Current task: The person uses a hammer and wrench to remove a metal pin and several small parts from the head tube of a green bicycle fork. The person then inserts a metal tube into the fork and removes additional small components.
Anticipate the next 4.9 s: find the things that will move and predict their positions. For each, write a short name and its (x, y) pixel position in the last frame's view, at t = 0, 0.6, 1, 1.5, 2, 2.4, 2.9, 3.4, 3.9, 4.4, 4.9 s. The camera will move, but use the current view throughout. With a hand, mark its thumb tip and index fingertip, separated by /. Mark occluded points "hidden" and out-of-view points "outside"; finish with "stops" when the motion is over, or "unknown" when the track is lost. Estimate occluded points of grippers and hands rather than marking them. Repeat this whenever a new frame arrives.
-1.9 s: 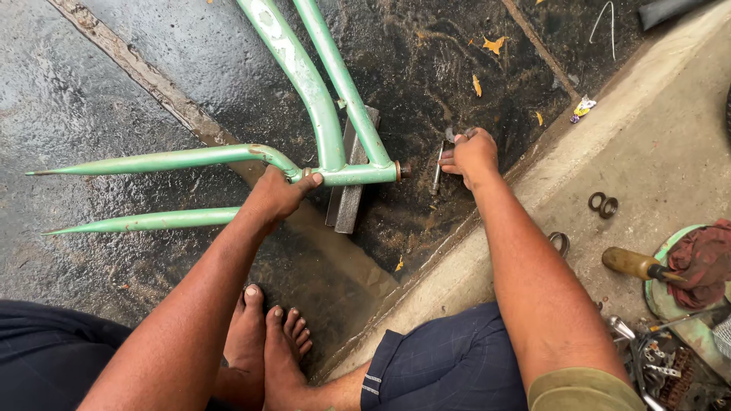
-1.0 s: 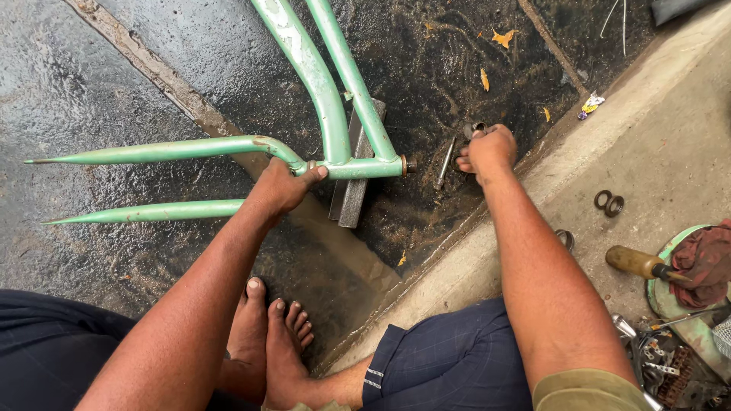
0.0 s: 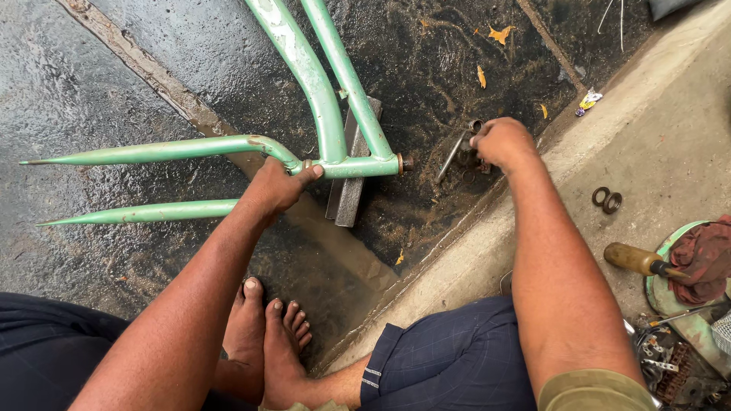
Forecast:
green bicycle fork: (215, 146) (212, 145) (212, 145) (210, 143) (209, 140) (204, 142) (222, 136) (221, 137) (219, 137) (227, 134) (218, 136)
long metal bolt: (450, 159) (442, 139) (442, 167) stops
broken curved bearing retainer: hidden hidden hidden (449, 168) (387, 212) (398, 182) (403, 158) (393, 128) (463, 116) (519, 80) (507, 156)
left hand: (321, 169)/(282, 171) (320, 169)/(281, 173) (320, 170)/(283, 172) (319, 170)/(282, 174) (316, 165)/(286, 172) (314, 169)/(284, 174) (321, 166)/(291, 174) (320, 165)/(295, 175) (321, 165)/(290, 180) (324, 165)/(296, 176) (319, 163)/(297, 175)
right hand: (473, 140)/(472, 142) (480, 134)/(475, 135) (473, 173)/(462, 174) (450, 168)/(444, 165) (386, 210)/(384, 207) (406, 186)/(404, 183) (399, 150)/(393, 147) (405, 128)/(402, 123) (474, 120)/(472, 115) (532, 90)/(532, 82) (519, 158)/(516, 153)

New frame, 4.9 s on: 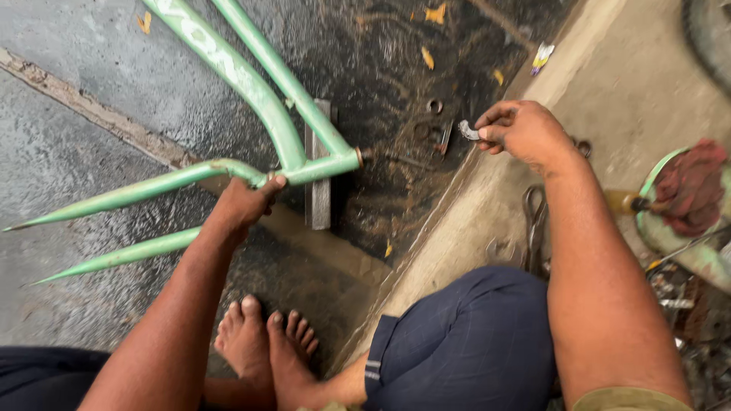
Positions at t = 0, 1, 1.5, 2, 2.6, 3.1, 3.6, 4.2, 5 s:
green bicycle fork: (183, 177) (58, 151) (38, 155) (56, 151) (53, 151) (110, 155) (162, 158) (165, 162) (153, 157)
green bicycle frame: (246, 82) (172, 78) (158, 70) (170, 72) (180, 73) (218, 69) (228, 56) (228, 56) (211, 29)
steel rail block: (320, 185) (320, 185) (310, 164) (299, 177) stops
broken curved bearing retainer: (467, 130) (401, 153) (328, 220) (360, 173) (337, 141) (392, 101) (555, 177) (472, 142) (541, 195)
left hand: (285, 180)/(271, 196) (174, 162)/(165, 179) (175, 169)/(162, 181) (186, 164)/(165, 181) (195, 162)/(177, 178) (241, 161)/(222, 177) (270, 159)/(254, 182) (278, 157)/(266, 173) (266, 142)/(262, 165)
right hand: (480, 129)/(476, 125) (413, 155)/(406, 150) (338, 214)/(327, 168) (373, 172)/(365, 165) (351, 145)/(349, 139) (413, 109)/(409, 100) (565, 184)/(568, 173) (468, 148)/(478, 133) (369, 101)/(368, 98)

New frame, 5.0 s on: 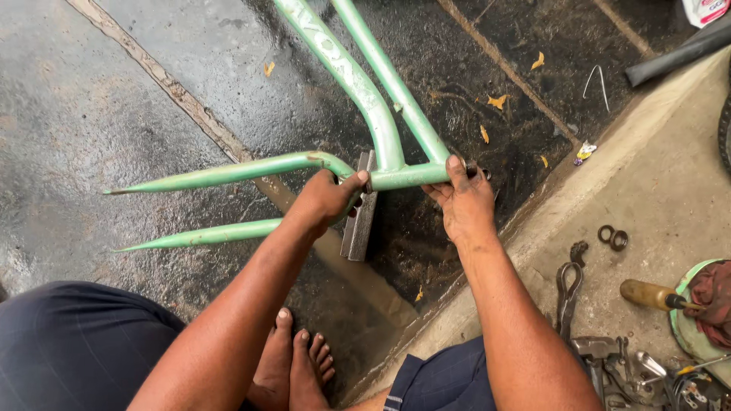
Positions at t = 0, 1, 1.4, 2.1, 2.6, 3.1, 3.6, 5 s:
green bicycle fork: (274, 166) (220, 147) (241, 213) (268, 190) (265, 179) (254, 196) (92, 135) (178, 164)
green bicycle frame: (356, 86) outside (294, 18) outside outside outside outside (331, 80)
broken curved bearing retainer: (579, 251) (579, 251) (579, 251) (579, 251) (579, 251) (579, 251) hidden (618, 235)
ball bearing ring: hidden hidden hidden (322, 154) (317, 147) (298, 173) (143, 94) hidden
left hand: (365, 173)/(349, 191) (284, 134)/(339, 150) (264, 193)/(336, 184) (286, 166)/(346, 153) (283, 158)/(336, 143) (272, 179)/(310, 170) (105, 117)/(177, 104) (130, 118)/(149, 114)
right hand: (454, 159)/(449, 158) outside outside outside outside outside outside (605, 227)/(611, 225)

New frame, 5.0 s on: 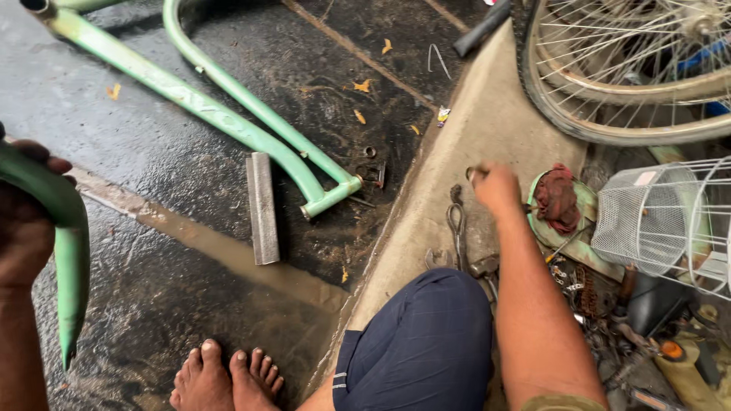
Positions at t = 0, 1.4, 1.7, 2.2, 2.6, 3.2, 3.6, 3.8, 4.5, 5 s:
green bicycle fork: (59, 205) outside outside outside (309, 155) (441, 159) stops
broken curved bearing retainer: (471, 174) (103, 149) (113, 170) (255, 168) (490, 211) (497, 222) (502, 222) hidden hidden hidden
ball bearing ring: hidden outside outside (28, 181) (290, 189) (476, 194) (478, 193) (480, 193) (491, 196) (494, 193)
left hand: outside/(13, 163) outside outside outside/(39, 181) (359, 171)/(348, 181) (486, 189)/(459, 189) stops
right hand: (466, 173)/(471, 170) (119, 160)/(121, 152) (131, 170)/(131, 163) (269, 175)/(267, 170) (495, 218)/(494, 216) (502, 216)/(504, 211) (507, 218)/(514, 214) (494, 211)/(504, 209) (496, 210)/(502, 205) (500, 206)/(506, 180)

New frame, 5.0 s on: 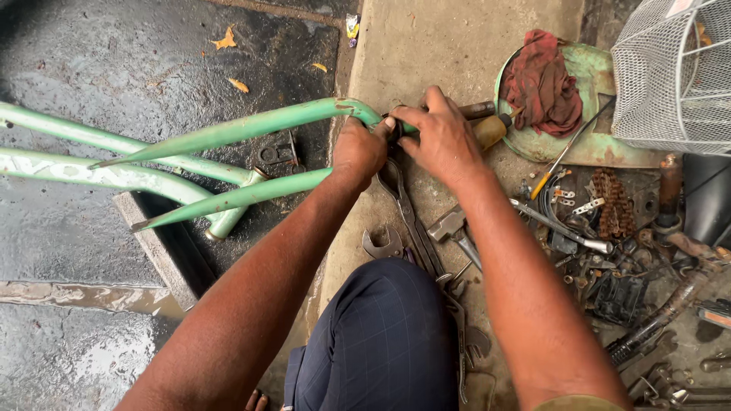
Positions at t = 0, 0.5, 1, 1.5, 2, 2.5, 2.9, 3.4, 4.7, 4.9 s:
green bicycle fork: (320, 110) (319, 113) (305, 116) (276, 123) (267, 111) (72, 215) outside (9, 305) outside outside
ball bearing ring: (397, 126) (427, 122) (460, 115) (463, 117) (431, 115) (431, 115) (431, 115) (431, 115) (362, 154) (312, 145)
yellow oil bottle: (489, 131) (489, 131) (489, 131) (489, 131) (489, 131) (474, 163) (483, 172) (500, 155) (458, 147) (458, 147)
left hand: (394, 123)/(368, 134) (392, 122)/(367, 135) (382, 127)/(359, 140) (340, 127)/(327, 142) (315, 99)/(333, 120) outside/(97, 167) outside/(32, 256) outside/(61, 301) outside outside
right hand: (404, 145)/(395, 109) (426, 146)/(424, 109) (455, 137)/(457, 101) (463, 134)/(466, 104) (460, 137)/(480, 96) (463, 179)/(462, 144) (480, 172)/(487, 139) (489, 151)/(530, 173) (365, 159)/(369, 147) (319, 156)/(319, 145)

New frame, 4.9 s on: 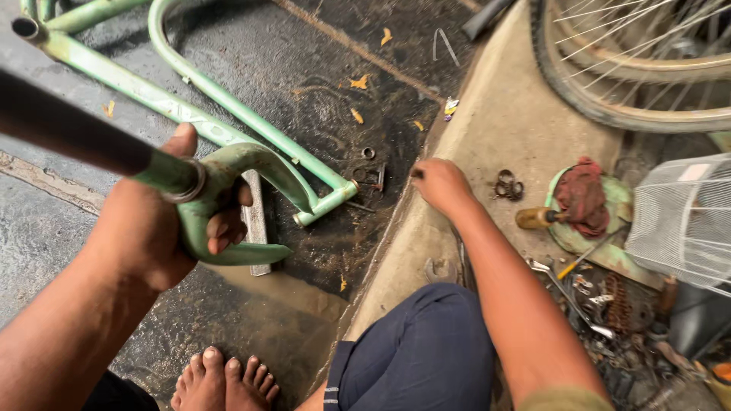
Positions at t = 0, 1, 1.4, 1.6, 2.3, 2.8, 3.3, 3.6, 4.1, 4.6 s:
green bicycle fork: (223, 174) (190, 191) (182, 198) (156, 205) (164, 212) (205, 199) (206, 186) (206, 184) (206, 183) (178, 204)
ball bearing ring: (417, 174) (453, 132) (473, 184) (465, 187) hidden hidden hidden (513, 175) (525, 181) (523, 183)
dark threaded headset ring: (516, 191) (516, 191) (516, 191) (516, 191) hidden hidden (516, 174) (519, 176) (531, 181) (540, 177)
left hand: (183, 129)/(240, 172) (151, 135)/(219, 208) (215, 253)/(262, 285) (224, 333)/(256, 343) (234, 357)/(242, 357) (188, 187)/(241, 229) (169, 141)/(241, 178) (165, 143)/(238, 181) (165, 144)/(237, 188) (242, 335)/(239, 359)
right hand: (417, 184)/(418, 175) (447, 143)/(456, 140) (464, 191)/(473, 181) (463, 193)/(470, 189) (524, 185)/(525, 170) (513, 188)/(521, 173) (511, 187)/(518, 169) (521, 184)/(519, 173) (534, 176)/(531, 169) (524, 181)/(539, 176)

